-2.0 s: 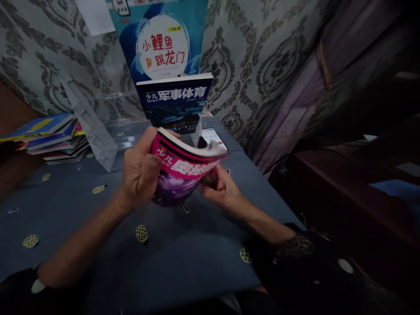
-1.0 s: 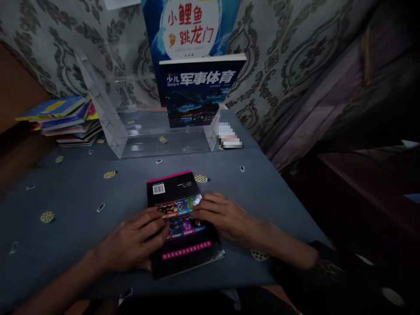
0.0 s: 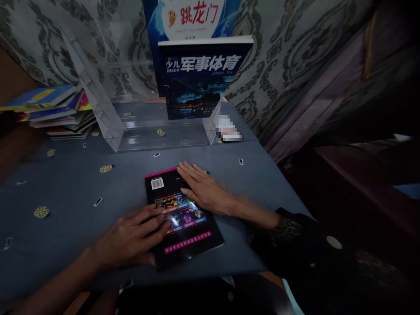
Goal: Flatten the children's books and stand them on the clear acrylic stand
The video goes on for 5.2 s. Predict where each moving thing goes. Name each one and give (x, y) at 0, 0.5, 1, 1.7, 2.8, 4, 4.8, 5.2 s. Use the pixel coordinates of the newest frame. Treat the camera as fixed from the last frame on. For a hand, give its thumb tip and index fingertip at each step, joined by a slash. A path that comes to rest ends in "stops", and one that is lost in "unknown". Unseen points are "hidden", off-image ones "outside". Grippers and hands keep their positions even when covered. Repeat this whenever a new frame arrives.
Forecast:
pink and black children's book: (181, 213) (180, 212) (191, 197) (163, 152) (191, 65) (192, 86) stops
left hand: (162, 259)/(171, 226) (158, 259)/(169, 225) (161, 226)/(170, 201) (152, 162)/(147, 166) (169, 78)/(152, 42) (169, 89)/(162, 77) (167, 93)/(162, 81) (167, 94)/(163, 83)
right hand: (181, 190)/(174, 169) (216, 288)/(192, 228) (220, 216)/(208, 199) (194, 152)/(187, 147) (228, 60)/(221, 62) (222, 84)/(214, 81) stops

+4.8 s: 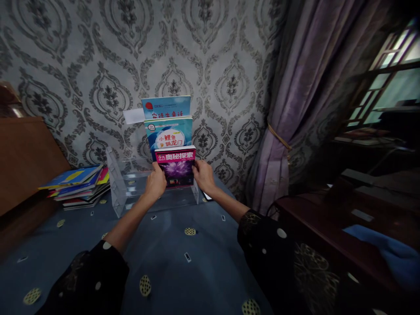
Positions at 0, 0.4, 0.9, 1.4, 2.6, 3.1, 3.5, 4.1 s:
right hand: (194, 167)/(190, 165) (194, 168)/(190, 166) (195, 170)/(190, 165) (195, 175)/(191, 166) (193, 170)/(190, 167) stops

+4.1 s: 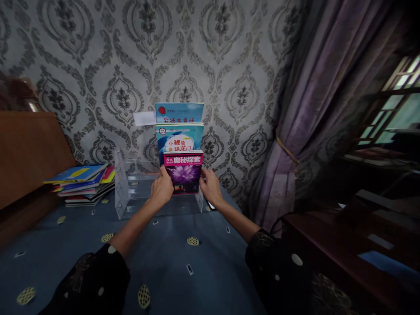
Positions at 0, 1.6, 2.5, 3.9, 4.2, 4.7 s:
blue book with yellow heart: (77, 174) (77, 174) (77, 174) (77, 173) (76, 186) (77, 255)
right hand: (202, 179)/(195, 171) (202, 178)/(195, 169) (202, 185)/(197, 174) (185, 230)/(181, 231) stops

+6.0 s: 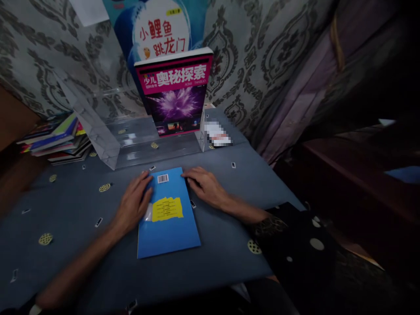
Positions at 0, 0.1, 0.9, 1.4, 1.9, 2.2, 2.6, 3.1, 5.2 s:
blue book with yellow heart: (167, 210) (169, 209) (170, 209) (171, 211) (171, 209) (172, 209) (168, 208) (159, 210) (156, 195)
left hand: (153, 189)/(155, 177) (147, 192)/(151, 181) (177, 178)/(184, 169) (177, 180)/(187, 172) (180, 193)/(192, 185) (182, 215)/(198, 205) (187, 249)/(206, 235) (187, 249)/(201, 237) (137, 169)/(143, 156)
right hand: (189, 178)/(179, 177) (189, 178)/(179, 177) (189, 180)/(179, 178) (192, 177)/(184, 175) (193, 178)/(180, 171) (192, 179)/(180, 173) (190, 179)/(179, 173) (185, 188)/(176, 186) (193, 199)/(191, 204)

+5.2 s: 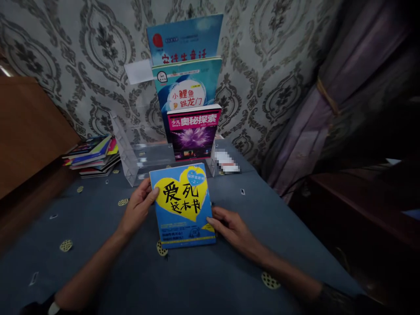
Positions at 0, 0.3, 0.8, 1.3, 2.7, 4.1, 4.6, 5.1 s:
blue book with yellow heart: (182, 205) (181, 206) (177, 184) (190, 228) (188, 232) (163, 212) stops
left hand: (162, 186)/(165, 176) (157, 177)/(161, 174) (145, 179)/(160, 173) (176, 274)/(187, 245) (191, 201)/(195, 195) (195, 212)/(197, 197) (194, 211)/(196, 196) (185, 210)/(187, 196)
right hand: (206, 218)/(203, 225) (203, 223)/(197, 224) (207, 194)/(200, 191) (209, 212)/(198, 209) (208, 218)/(199, 216) (207, 203)/(205, 199) (201, 197)/(199, 190) (203, 210)/(194, 204)

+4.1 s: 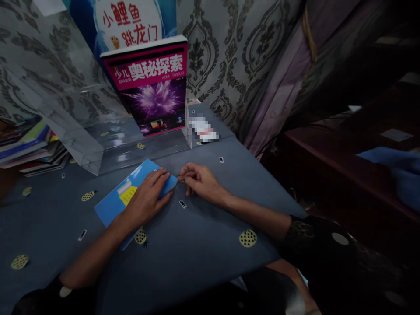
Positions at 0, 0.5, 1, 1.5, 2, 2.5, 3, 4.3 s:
blue book with yellow heart: (134, 199) (134, 199) (135, 201) (155, 199) stops
left hand: (172, 191)/(173, 174) (171, 190)/(172, 173) (161, 191)/(162, 176) (145, 200)/(141, 189) (170, 230)/(163, 203) (179, 225)/(175, 203) (179, 224)/(176, 202) (145, 209)/(148, 186)
right hand: (183, 180)/(181, 176) (174, 176)/(172, 167) (179, 187)/(170, 183) (166, 178)/(158, 167) (178, 187)/(167, 185) (192, 217)/(180, 212) (186, 220)/(177, 208) (186, 223)/(177, 210)

